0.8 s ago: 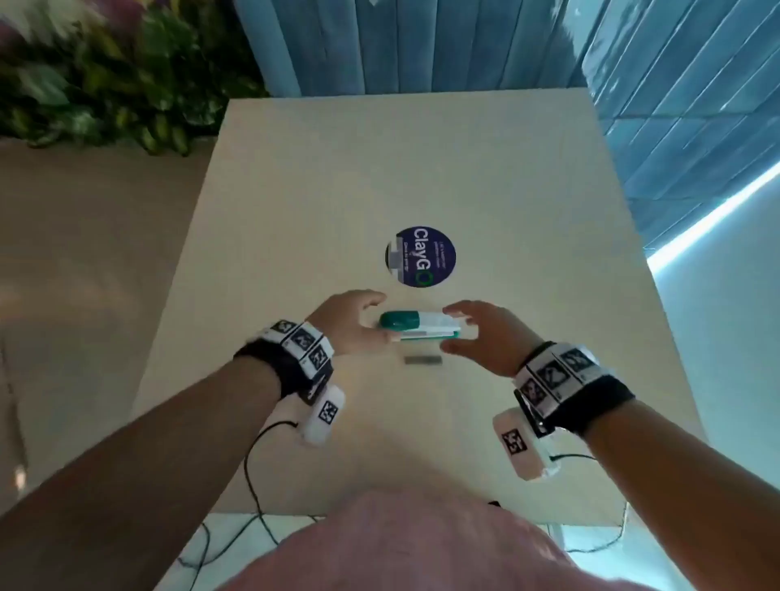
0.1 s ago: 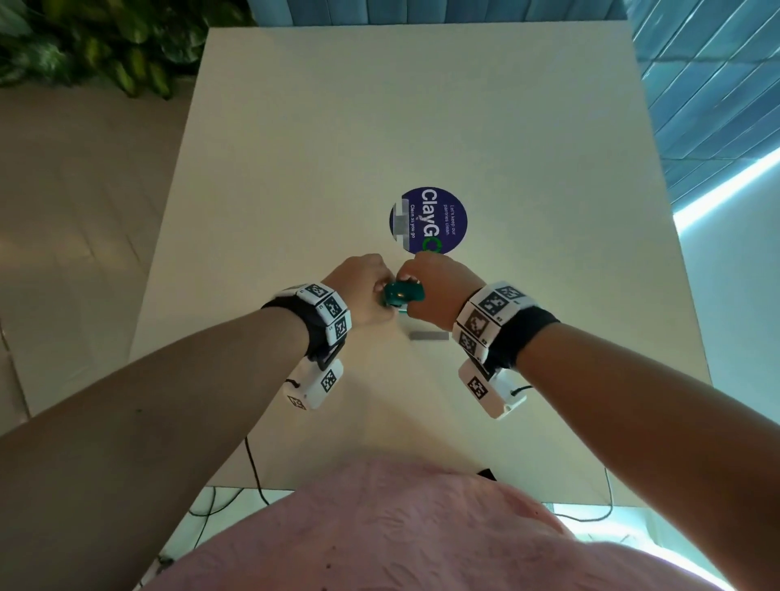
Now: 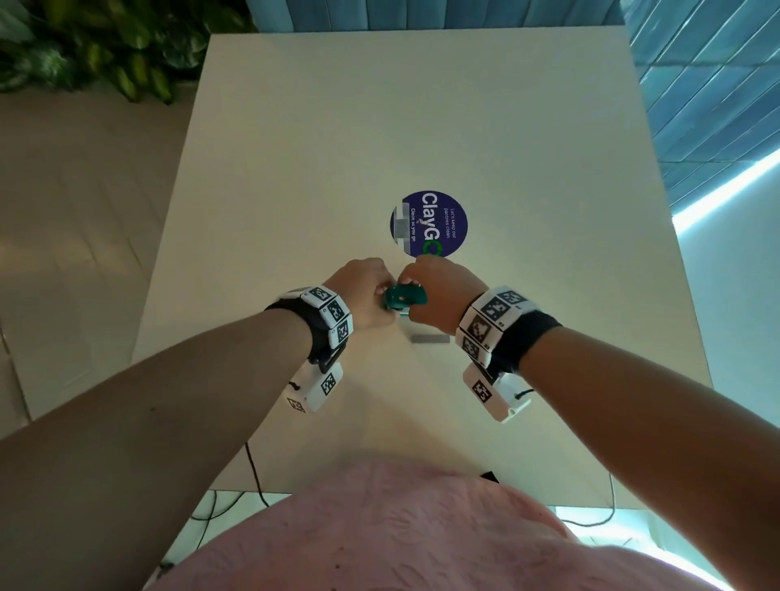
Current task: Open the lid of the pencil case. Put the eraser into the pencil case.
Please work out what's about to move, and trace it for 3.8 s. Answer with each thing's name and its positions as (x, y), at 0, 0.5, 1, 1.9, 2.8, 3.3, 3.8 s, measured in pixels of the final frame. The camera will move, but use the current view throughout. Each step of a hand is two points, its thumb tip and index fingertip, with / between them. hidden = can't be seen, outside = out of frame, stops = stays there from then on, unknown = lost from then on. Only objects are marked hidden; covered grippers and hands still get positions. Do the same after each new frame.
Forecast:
green and white stapler: (408, 299) (449, 300) (467, 299) stops
gray strip of staples: (429, 339) (429, 339) (429, 339) (437, 341) hidden hidden (413, 291)
left hand: (392, 310)/(381, 308) (395, 317)/(397, 301) (393, 317)/(398, 298) (443, 357)/(446, 338) (427, 286)/(434, 273) (421, 297)/(431, 290) (420, 297)/(427, 291)
right hand: (412, 306)/(402, 289) (496, 304)/(499, 277) (521, 313)/(524, 294) (515, 315)/(514, 300) stops

